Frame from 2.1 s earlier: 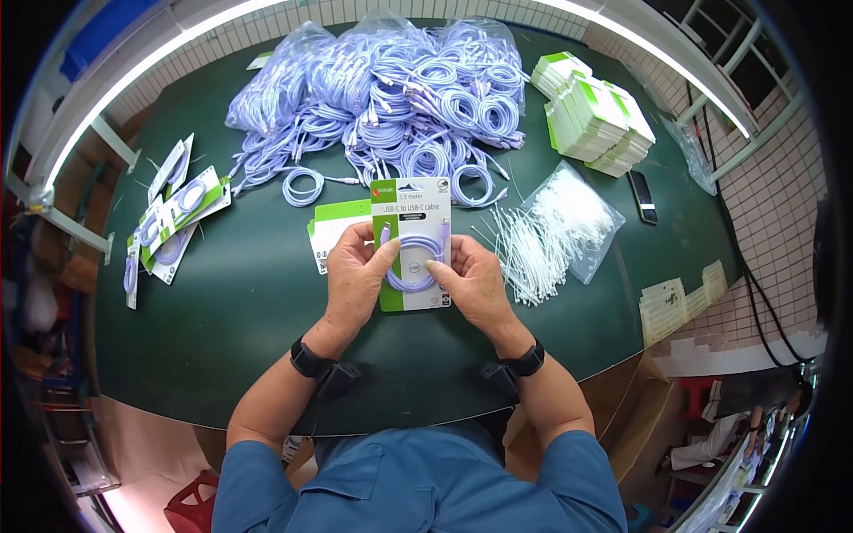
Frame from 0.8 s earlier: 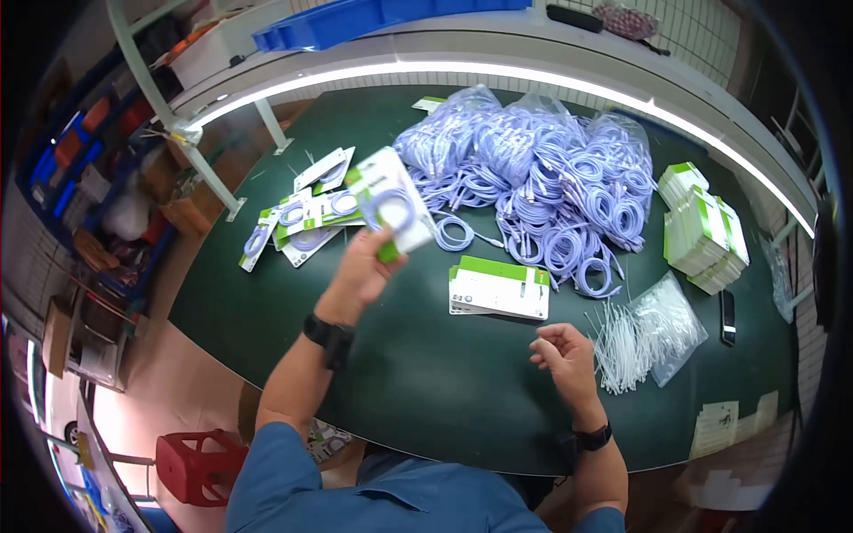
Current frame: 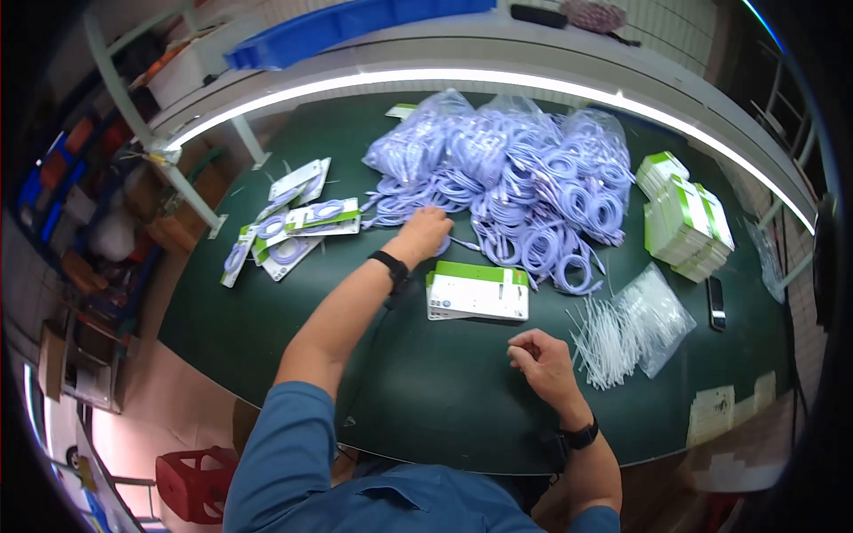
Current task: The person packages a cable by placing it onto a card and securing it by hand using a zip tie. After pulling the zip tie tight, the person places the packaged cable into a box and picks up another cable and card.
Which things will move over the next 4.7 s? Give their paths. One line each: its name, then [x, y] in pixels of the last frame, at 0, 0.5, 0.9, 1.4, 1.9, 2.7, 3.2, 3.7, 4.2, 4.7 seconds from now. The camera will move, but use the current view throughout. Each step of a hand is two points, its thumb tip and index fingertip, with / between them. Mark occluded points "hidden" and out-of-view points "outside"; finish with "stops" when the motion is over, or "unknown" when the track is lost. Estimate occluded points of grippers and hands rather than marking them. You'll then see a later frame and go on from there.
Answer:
coiled purple cable: [437, 240] [452, 200] [529, 304] [534, 309] [537, 318] [512, 292] [525, 315] [518, 327] [512, 334] [508, 338]
left hand: [440, 233]/[448, 226] [456, 211]/[449, 204] [513, 314]/[524, 290] [509, 337]/[536, 319] [519, 351]/[529, 326] [488, 287]/[506, 287] [509, 308]/[523, 306] [495, 299]/[517, 291] [496, 296]/[518, 303] [517, 323]/[522, 315]
right hand: [513, 350]/[513, 346] [510, 355]/[508, 351] [529, 335]/[510, 326] [545, 327]/[521, 321] [539, 331]/[527, 316] [516, 346]/[513, 338] [541, 326]/[533, 314] [541, 323]/[532, 305] [531, 328]/[518, 327] [523, 332]/[518, 348]

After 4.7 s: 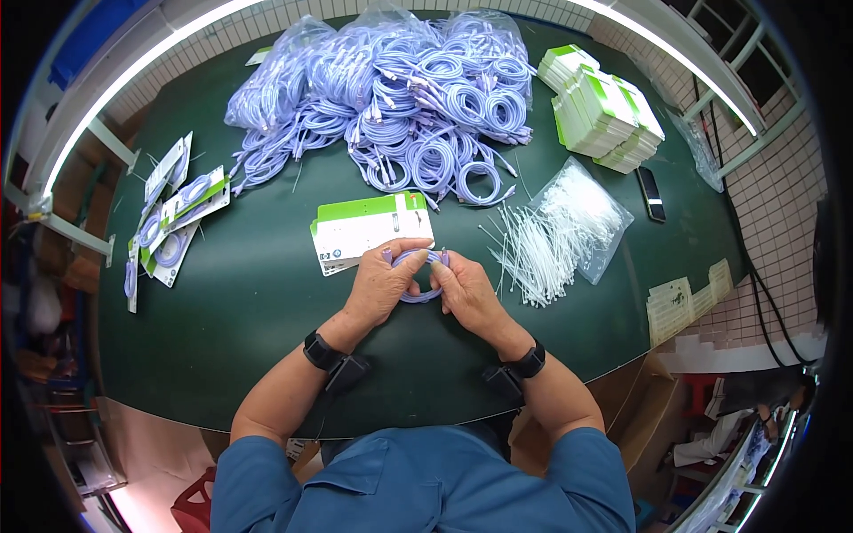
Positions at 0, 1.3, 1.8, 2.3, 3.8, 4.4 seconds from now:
coiled purple cable: [417, 274] [424, 290] [425, 290] [432, 262] [458, 206] [421, 285]
left hand: [423, 255]/[427, 243] [426, 275]/[443, 258] [428, 272]/[441, 254] [397, 244]/[369, 181] [413, 241]/[425, 239] [417, 312]/[437, 312]
right hand: [433, 263]/[433, 281] [431, 281]/[432, 281] [434, 276]/[431, 283] [444, 252]/[439, 270] [445, 238]/[472, 189] [427, 312]/[431, 298]

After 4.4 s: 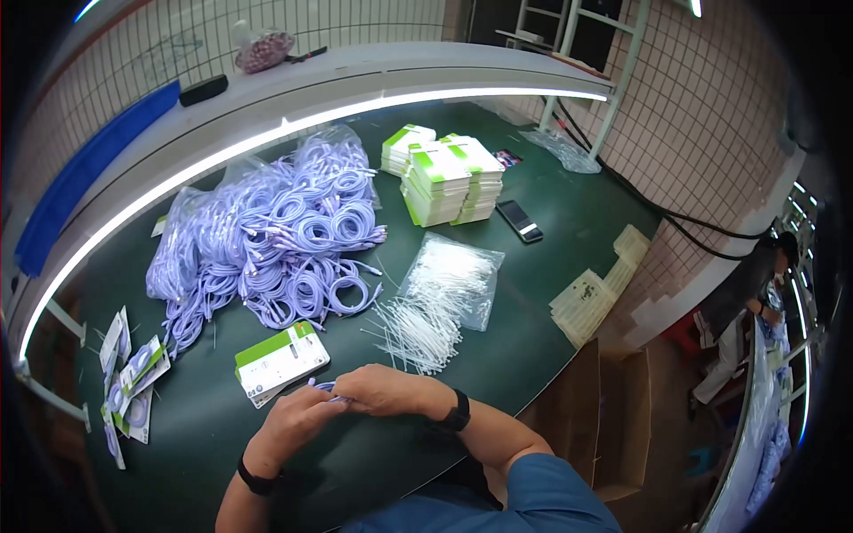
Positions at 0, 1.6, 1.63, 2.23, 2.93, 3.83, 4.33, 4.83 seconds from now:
coiled purple cable: [327, 390] [339, 331] [339, 332] [329, 334] [312, 358] [314, 366] [310, 372] [310, 376]
green and white packaging card: [283, 360] [290, 351] [290, 351] [325, 390] [308, 407] [313, 376] [303, 377] [303, 384]
left hand: [330, 413]/[342, 407] [296, 384]/[276, 330] [296, 385]/[276, 331] [314, 403]/[309, 398] [298, 410]/[316, 410] [319, 394]/[325, 377] [307, 376]/[313, 374] [302, 377]/[303, 373]
right hand: [343, 410]/[342, 398] [349, 358]/[340, 346] [349, 357]/[340, 345] [340, 361]/[334, 349] [323, 382]/[317, 370] [336, 394]/[320, 382] [322, 402]/[314, 388] [324, 405]/[317, 392]

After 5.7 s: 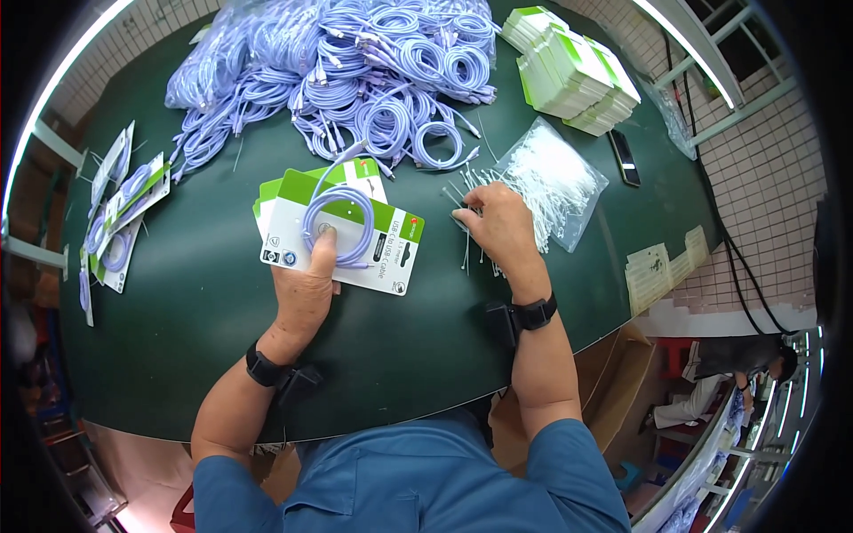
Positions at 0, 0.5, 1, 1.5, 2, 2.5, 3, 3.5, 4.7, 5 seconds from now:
coiled purple cable: [339, 225] [342, 230] [346, 238] [355, 250] [432, 329] [494, 392] [495, 399] [495, 397] [397, 268] [370, 193]
green and white packaging card: [343, 233] [346, 233] [347, 238] [355, 247] [397, 320] [417, 357] [417, 366] [418, 366] [377, 257] [376, 194]
white zip tie: hidden [452, 193] [459, 191] [479, 175] [452, 199] [481, 285] [455, 315] [444, 306] [369, 324] [377, 272]
left hand: [330, 231]/[316, 211] [336, 236]/[319, 216] [338, 250]/[322, 230] [342, 261]/[331, 248] [390, 326]/[400, 300] [395, 357]/[430, 349] [400, 366]/[430, 352] [399, 365]/[431, 351] [391, 276]/[385, 250] [358, 207]/[342, 193]
right hand: [464, 207]/[472, 201] [457, 201]/[466, 197] [462, 203]/[464, 202] [484, 179]/[485, 179] [453, 204]/[455, 198] [440, 287]/[447, 277] [423, 325]/[426, 313] [419, 322]/[417, 310] [466, 226]/[474, 204] [396, 274]/[385, 271]

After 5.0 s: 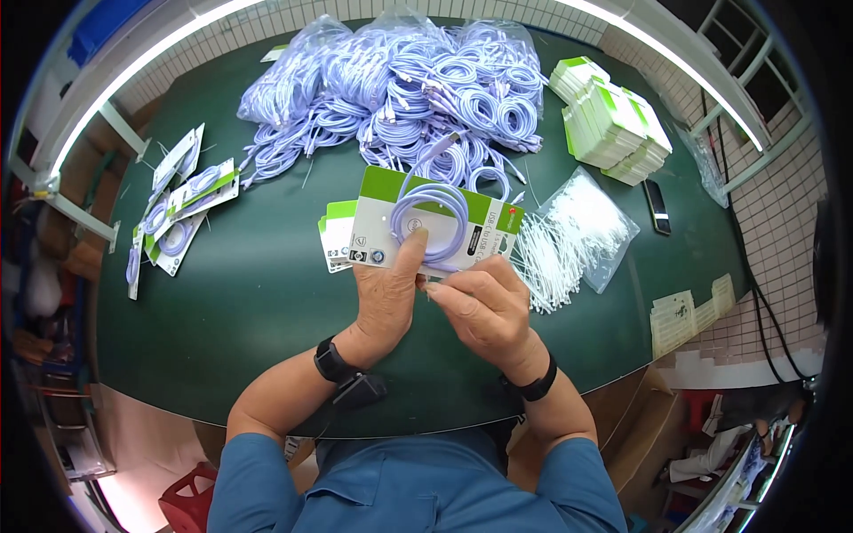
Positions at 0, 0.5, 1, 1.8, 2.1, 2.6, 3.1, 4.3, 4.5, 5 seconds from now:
coiled purple cable: [429, 223] [444, 229] [445, 230] [455, 231] [449, 223] [447, 221] [446, 223] [401, 136] [466, 136] [546, 144]
green and white packaging card: [435, 224] [448, 229] [449, 232] [450, 232] [447, 223] [447, 221] [446, 223] [430, 150] [500, 162] [564, 183]
white zip tie: [429, 289] [439, 286] [436, 308] [440, 300] [445, 300] [444, 307] [443, 315] hidden hidden hidden
left hand: [418, 232]/[405, 220] [433, 239]/[422, 223] [434, 242]/[427, 224] [436, 244]/[430, 228] [433, 240]/[428, 220] [429, 233]/[424, 211] [430, 237]/[435, 214] [421, 194]/[417, 169] [463, 199]/[461, 173] [503, 179]/[512, 172]
right hand: [444, 294]/[437, 287] [449, 287]/[441, 274] [438, 293]/[438, 288] [448, 273]/[447, 269] [445, 275]/[447, 272] [434, 285]/[443, 281] [428, 294]/[439, 292] [435, 218]/[451, 227] [481, 218]/[493, 220] [549, 218]/[556, 221]

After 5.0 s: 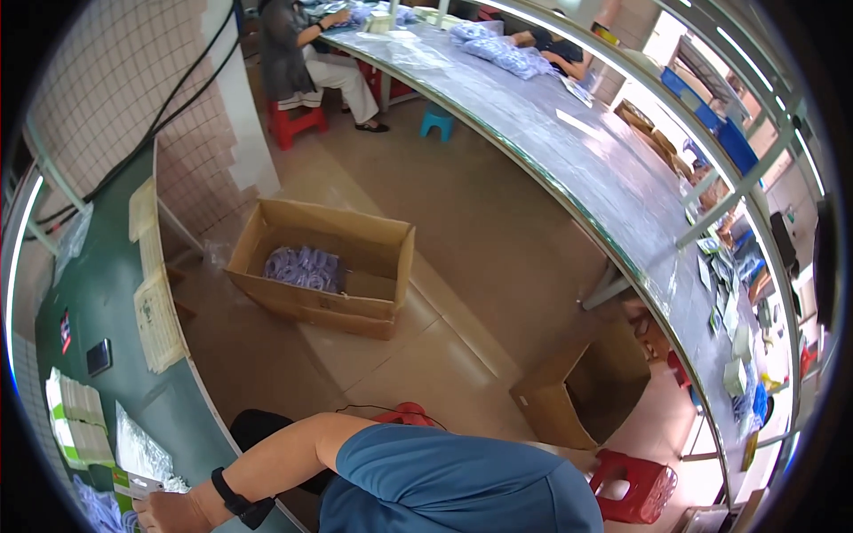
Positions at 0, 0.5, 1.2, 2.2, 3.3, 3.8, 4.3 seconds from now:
coiled purple cable: [131, 522] outside outside outside outside stops
green and white packaging card: [137, 493] [131, 440] outside outside stops
left hand: outside [154, 458]/[149, 454] outside outside outside stops
right hand: outside [151, 507]/[147, 499] outside outside outside stops

